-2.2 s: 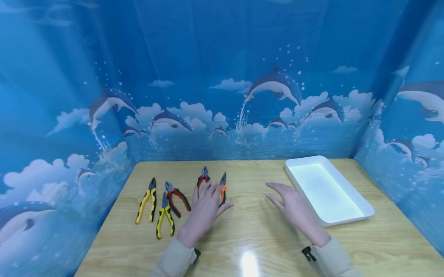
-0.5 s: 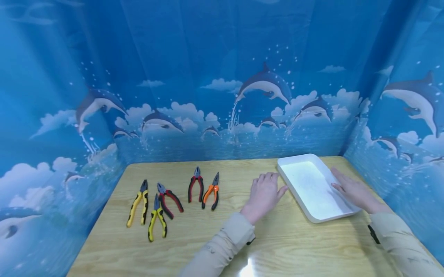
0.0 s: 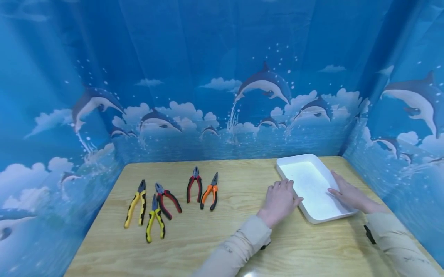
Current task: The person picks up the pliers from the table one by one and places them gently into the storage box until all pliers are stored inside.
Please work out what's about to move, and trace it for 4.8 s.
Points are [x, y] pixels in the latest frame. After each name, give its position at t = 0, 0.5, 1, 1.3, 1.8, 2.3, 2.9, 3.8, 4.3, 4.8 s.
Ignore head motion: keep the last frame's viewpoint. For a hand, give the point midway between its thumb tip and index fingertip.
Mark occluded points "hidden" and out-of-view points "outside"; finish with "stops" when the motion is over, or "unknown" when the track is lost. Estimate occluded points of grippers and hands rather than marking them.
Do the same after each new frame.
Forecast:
white plastic tray: [315, 187] [314, 188] [312, 188] [311, 189] [305, 189] [301, 190] [301, 190] [295, 191] [292, 192] [289, 193]
left hand: [296, 189] [300, 195] [297, 196] [295, 196] [289, 196] unknown
right hand: [329, 179] [328, 181] [326, 181] [325, 182] [320, 183] [317, 184] [321, 183] [316, 184] [313, 186] [309, 186]

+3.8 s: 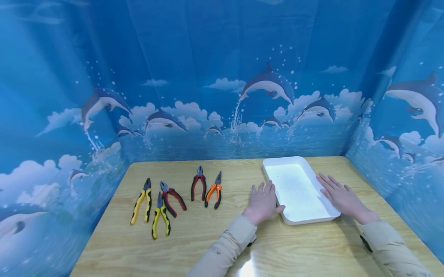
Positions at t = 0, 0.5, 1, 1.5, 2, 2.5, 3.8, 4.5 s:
white plastic tray: [298, 189] [295, 190] [293, 191] [289, 191] [287, 191] [284, 192] [275, 192] [272, 193]
left hand: [279, 195] [275, 196] [271, 196] [269, 197] unknown
right hand: [319, 183] [316, 185] [312, 185] [309, 185] [307, 186] unknown

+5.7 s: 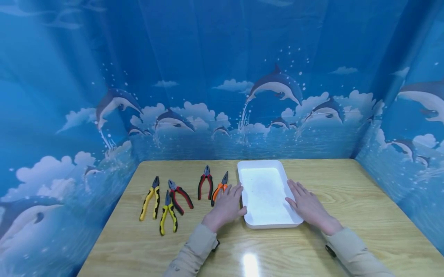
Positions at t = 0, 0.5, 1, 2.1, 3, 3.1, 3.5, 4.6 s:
white plastic tray: [268, 194] [263, 194] [260, 195] [254, 195] [249, 196] stops
left hand: [244, 197] [240, 197] [237, 198] [228, 199] [223, 199] stops
right hand: [287, 191] [283, 191] [281, 191] [273, 192] [269, 193] [269, 193] [269, 195] [271, 192]

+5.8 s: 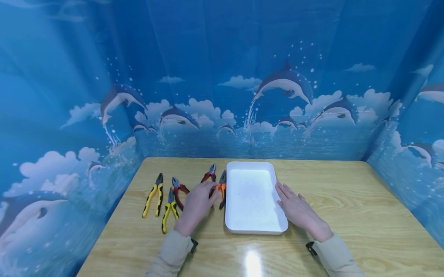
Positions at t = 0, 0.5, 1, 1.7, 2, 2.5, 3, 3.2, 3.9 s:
red and black pliers: [210, 175] [210, 175] [210, 175] [211, 175] [209, 172] [220, 166] [247, 181] [251, 194] [253, 200]
left hand: [218, 189] [209, 179] [209, 182] [208, 184] [207, 176] [218, 176] [243, 193] [249, 202] [254, 207]

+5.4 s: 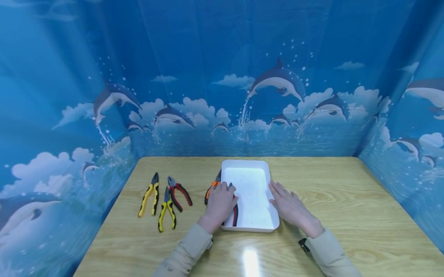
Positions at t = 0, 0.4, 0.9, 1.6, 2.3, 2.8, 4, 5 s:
orange needle-nose pliers: [216, 184] [216, 185] [212, 185] [214, 187] [214, 179] [233, 187] [249, 203] [247, 204]
left hand: [234, 194] [211, 188] [200, 191] [211, 194] [212, 185] [230, 193] [249, 209] [248, 207]

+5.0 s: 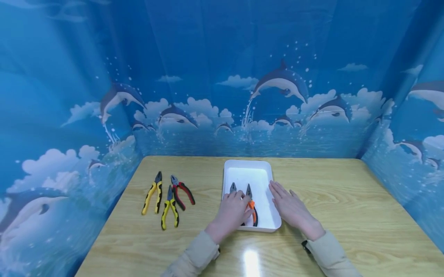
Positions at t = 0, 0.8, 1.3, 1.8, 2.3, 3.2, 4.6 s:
red and black pliers: [178, 187] [178, 187] [176, 183] [178, 186] [179, 186] [195, 185] [196, 186]
left hand: [251, 206] [216, 192] [192, 190] [188, 193] [189, 193] [199, 196] [196, 196]

